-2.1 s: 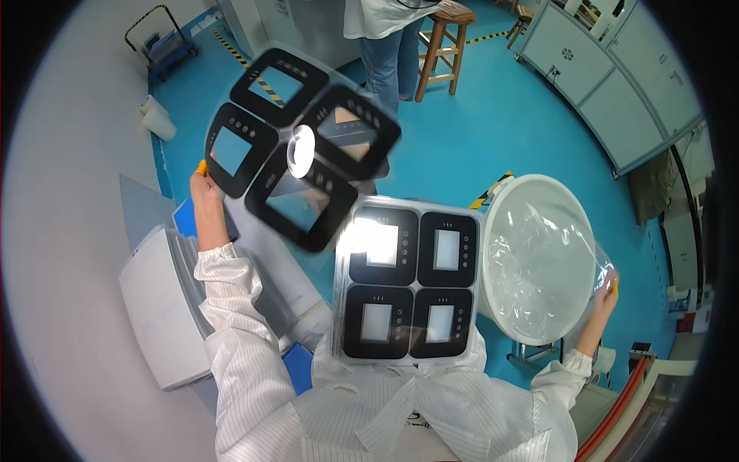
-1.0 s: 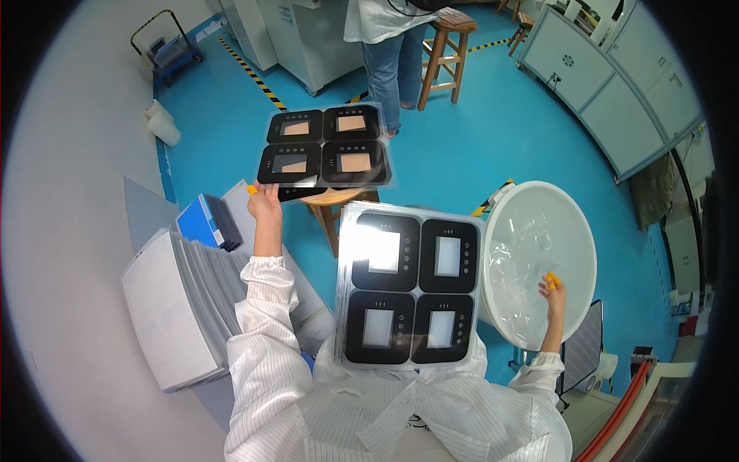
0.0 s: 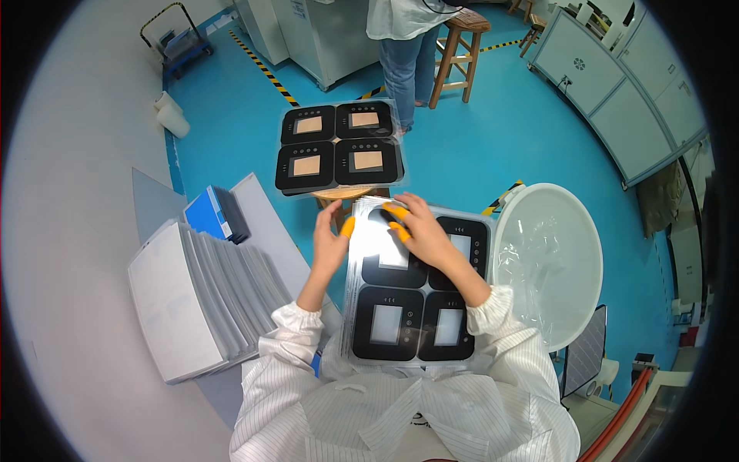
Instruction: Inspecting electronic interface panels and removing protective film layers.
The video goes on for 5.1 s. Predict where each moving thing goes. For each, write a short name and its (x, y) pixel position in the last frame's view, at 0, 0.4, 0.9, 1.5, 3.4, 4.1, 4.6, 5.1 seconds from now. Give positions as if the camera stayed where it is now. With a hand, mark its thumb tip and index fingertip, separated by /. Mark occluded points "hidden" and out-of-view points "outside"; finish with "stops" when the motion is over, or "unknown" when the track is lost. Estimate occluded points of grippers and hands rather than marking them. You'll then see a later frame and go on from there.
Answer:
clear sheet with four black panels: (425, 290) (425, 290) (425, 290) (422, 293) (334, 128) (336, 141) stops
transparent protective film: hidden hidden hidden (418, 289) (522, 266) (524, 267) hidden hidden
left hand: (349, 225)/(338, 202) (360, 238)/(347, 209) (352, 239)/(345, 212) (348, 221)/(355, 210) (267, 171)/(270, 157) (284, 209)/(292, 211) (336, 215)/(335, 207) (356, 235)/(347, 209)
right hand: (396, 228)/(390, 206) (375, 223)/(368, 202) (378, 221)/(372, 208) (390, 260)/(397, 256) (524, 292)/(527, 281) (551, 249)/(549, 239) (407, 225)/(404, 204) (384, 227)/(380, 206)

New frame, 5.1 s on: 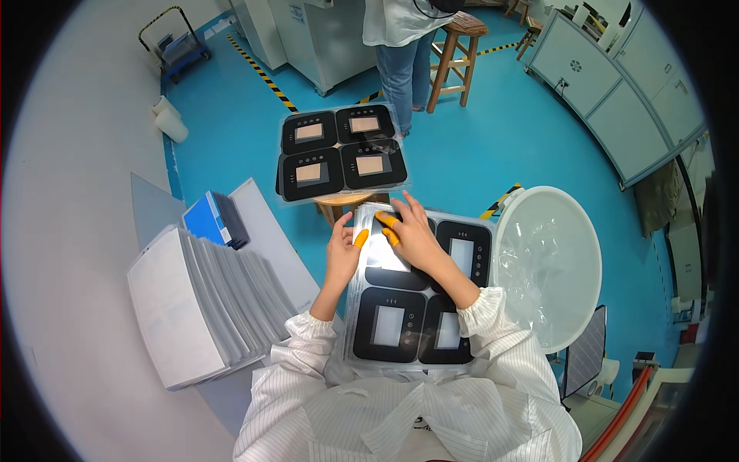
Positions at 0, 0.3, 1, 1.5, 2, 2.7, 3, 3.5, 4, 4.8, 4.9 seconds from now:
clear sheet with four black panels: (427, 293) (427, 293) (426, 295) (425, 296) (426, 297) (329, 182) (340, 125) (341, 136) (340, 147) stops
transparent protective film: hidden hidden hidden (423, 293) (425, 293) (477, 259) (555, 271) (530, 261) (526, 271) hidden hidden
left hand: (361, 241)/(352, 214) (359, 242)/(358, 209) (364, 237)/(352, 205) (353, 230)/(360, 217) (361, 207)/(380, 211) (233, 175)/(242, 166) (252, 161)/(259, 150) (274, 181)/(280, 167) (286, 200)/(264, 191) (352, 231)/(359, 210) (359, 230)/(367, 206)
right hand: (389, 232)/(385, 212) (389, 221)/(390, 204) (394, 236)/(389, 221) (396, 239)/(394, 231) (417, 258)/(418, 244) (574, 261)/(572, 256) (605, 298)/(609, 295) (534, 295)/(533, 289) (577, 278)/(572, 268) (511, 225)/(511, 221) (482, 225)/(480, 216)

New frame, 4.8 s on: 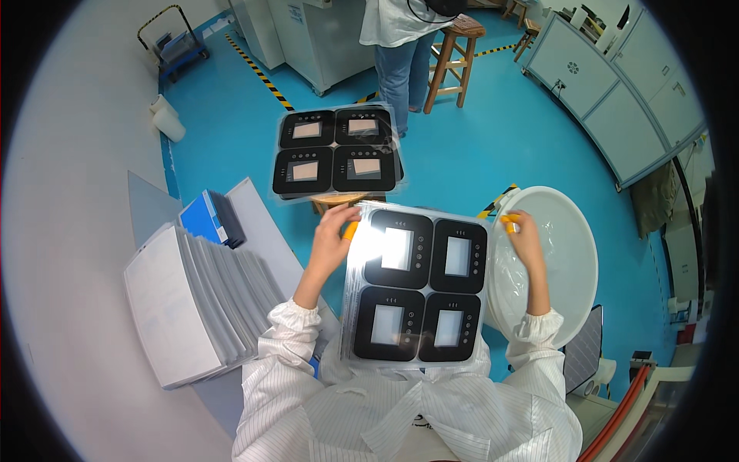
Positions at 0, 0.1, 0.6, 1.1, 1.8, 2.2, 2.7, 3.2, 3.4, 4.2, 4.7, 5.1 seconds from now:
clear sheet with four black panels: (426, 291) (426, 291) (426, 291) (426, 291) (426, 291) (427, 296) (427, 296) (425, 297) (426, 297) (428, 300) (427, 291) (313, 190)
transparent protective film: hidden hidden hidden hidden hidden hidden hidden hidden hidden (425, 296) (429, 289) (452, 253)
left hand: (347, 230)/(355, 209) (354, 229)/(363, 205) (351, 222)/(364, 191) (349, 225)/(363, 196) (350, 237)/(359, 204) (352, 237)/(360, 202) (355, 228)/(353, 201) (361, 225)/(350, 202) (362, 225)/(352, 202) (368, 214)/(382, 213) (350, 191)/(361, 196) (212, 183)/(219, 176)
right hand: (506, 224)/(506, 220) (477, 224)/(475, 215) (396, 223)/(395, 203) (394, 217)/(395, 204) (394, 210)/(397, 201) (389, 209)/(396, 207) (388, 239)/(385, 214) (387, 235)/(378, 220) (388, 223)/(382, 207) (406, 261)/(404, 251) (403, 260)/(395, 254) (564, 259)/(561, 256)

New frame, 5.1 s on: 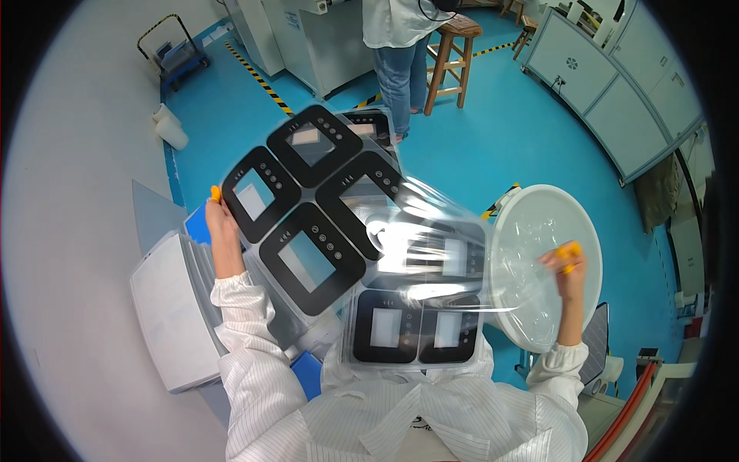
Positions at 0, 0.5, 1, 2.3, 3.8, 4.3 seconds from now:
clear sheet with four black panels: (308, 196) (273, 115) (325, 129) (328, 150) stops
transparent protective film: (450, 254) (530, 260) (521, 255) (533, 267) hidden hidden
left hand: (210, 192)/(217, 185) (220, 185)/(221, 172) (273, 170)/(274, 159) (283, 222)/(263, 216) (353, 238)/(348, 202) (359, 231)/(341, 204)
right hand: (565, 256)/(562, 252) (533, 295)/(549, 271) (529, 305)/(528, 296) (446, 224)/(437, 209) (389, 221)/(386, 206) (387, 229)/(383, 208)

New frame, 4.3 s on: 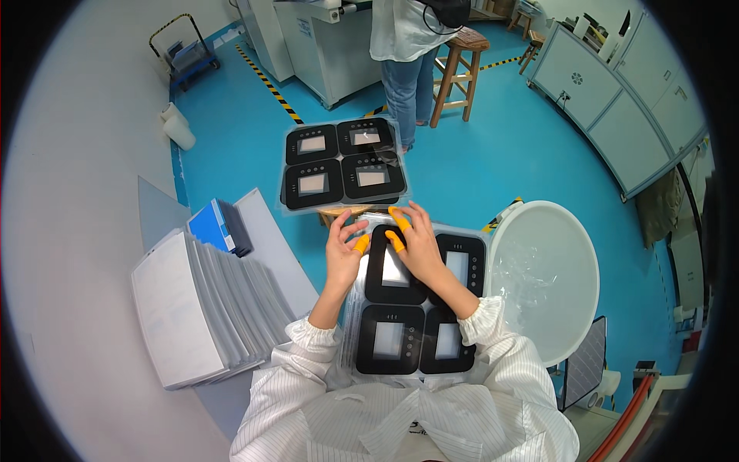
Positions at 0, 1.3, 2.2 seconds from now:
clear sheet with four black panels: (426, 306) (426, 307) (288, 210)
transparent protective film: hidden (423, 302) (437, 263)
left hand: (367, 238)/(351, 211) (374, 226)/(388, 228) (207, 208)/(216, 200)
right hand: (394, 237)/(391, 217) (403, 277)/(405, 268) (535, 264)/(530, 261)

